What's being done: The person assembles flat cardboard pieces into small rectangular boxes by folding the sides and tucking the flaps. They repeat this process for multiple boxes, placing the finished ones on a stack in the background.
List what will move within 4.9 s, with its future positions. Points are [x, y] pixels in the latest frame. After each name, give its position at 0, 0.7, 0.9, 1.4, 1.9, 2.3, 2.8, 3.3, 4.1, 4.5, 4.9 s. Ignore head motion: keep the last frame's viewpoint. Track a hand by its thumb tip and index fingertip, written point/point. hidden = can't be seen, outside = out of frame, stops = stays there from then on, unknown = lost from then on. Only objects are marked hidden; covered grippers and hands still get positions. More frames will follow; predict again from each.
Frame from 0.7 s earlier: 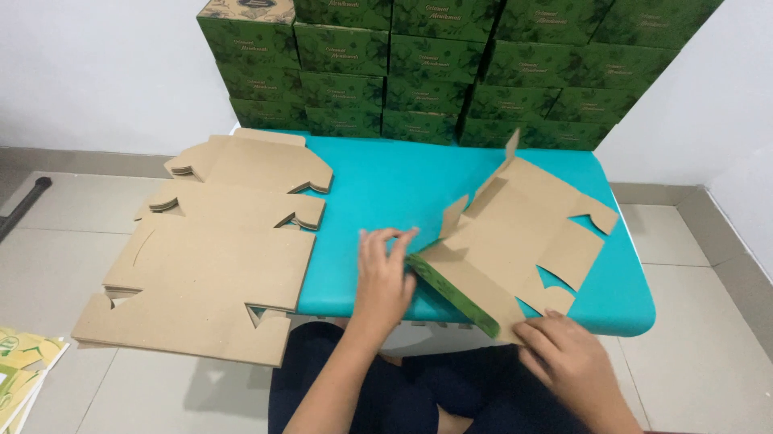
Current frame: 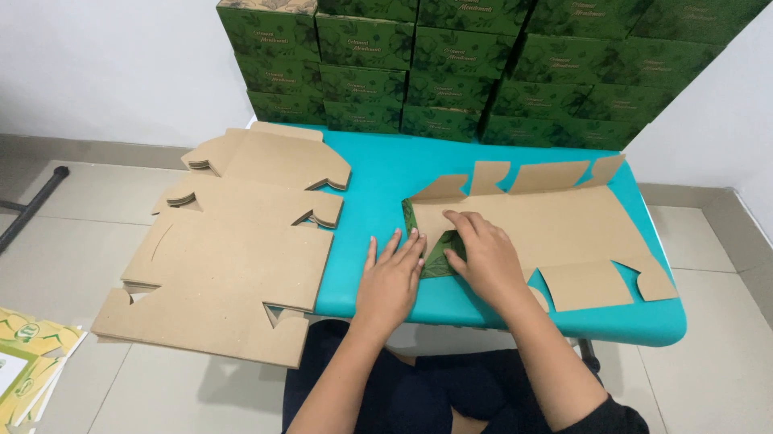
left hand: [422, 260]/[425, 236] [427, 268]/[424, 239] [427, 269]/[424, 239] [426, 270]/[424, 240] [429, 268]/[427, 236] [430, 266]/[427, 235] [439, 265]/[443, 236] [509, 303]/[496, 259] [510, 302]/[497, 260] [509, 302]/[495, 258] [506, 290]/[495, 260]
right hand: [449, 253]/[447, 215] [445, 290]/[448, 267] [449, 298]/[448, 271] [483, 333]/[492, 306] [526, 280]/[551, 239] [493, 254]/[499, 240] [456, 282]/[490, 248] [483, 357]/[484, 328] [518, 282]/[509, 254] [553, 295]/[584, 268] [524, 297]/[547, 266]

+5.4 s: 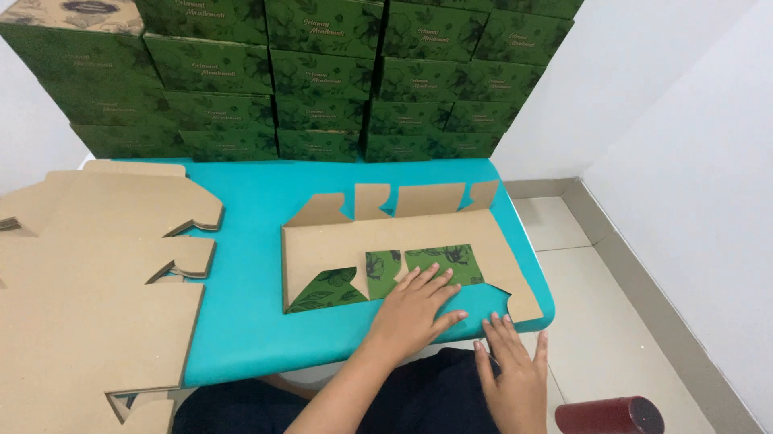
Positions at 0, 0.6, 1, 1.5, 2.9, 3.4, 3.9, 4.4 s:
green and brown cardboard box blank: [399, 251] [396, 249] [399, 245] [379, 239] [363, 213] [367, 210] [371, 197] [371, 192]
left hand: [465, 316]/[460, 284] [452, 314]/[451, 289] [455, 243]/[424, 181] [425, 272]/[422, 236] [404, 230]/[404, 224] [414, 221]/[417, 194] [367, 234]/[360, 239] [364, 225]/[358, 220]
right hand: [477, 348]/[481, 325] [485, 296]/[490, 278] [507, 292]/[535, 258] [462, 248]/[460, 245] [448, 216]/[441, 216] [430, 219]/[428, 215] [435, 212]/[432, 209] [436, 215]/[432, 212]

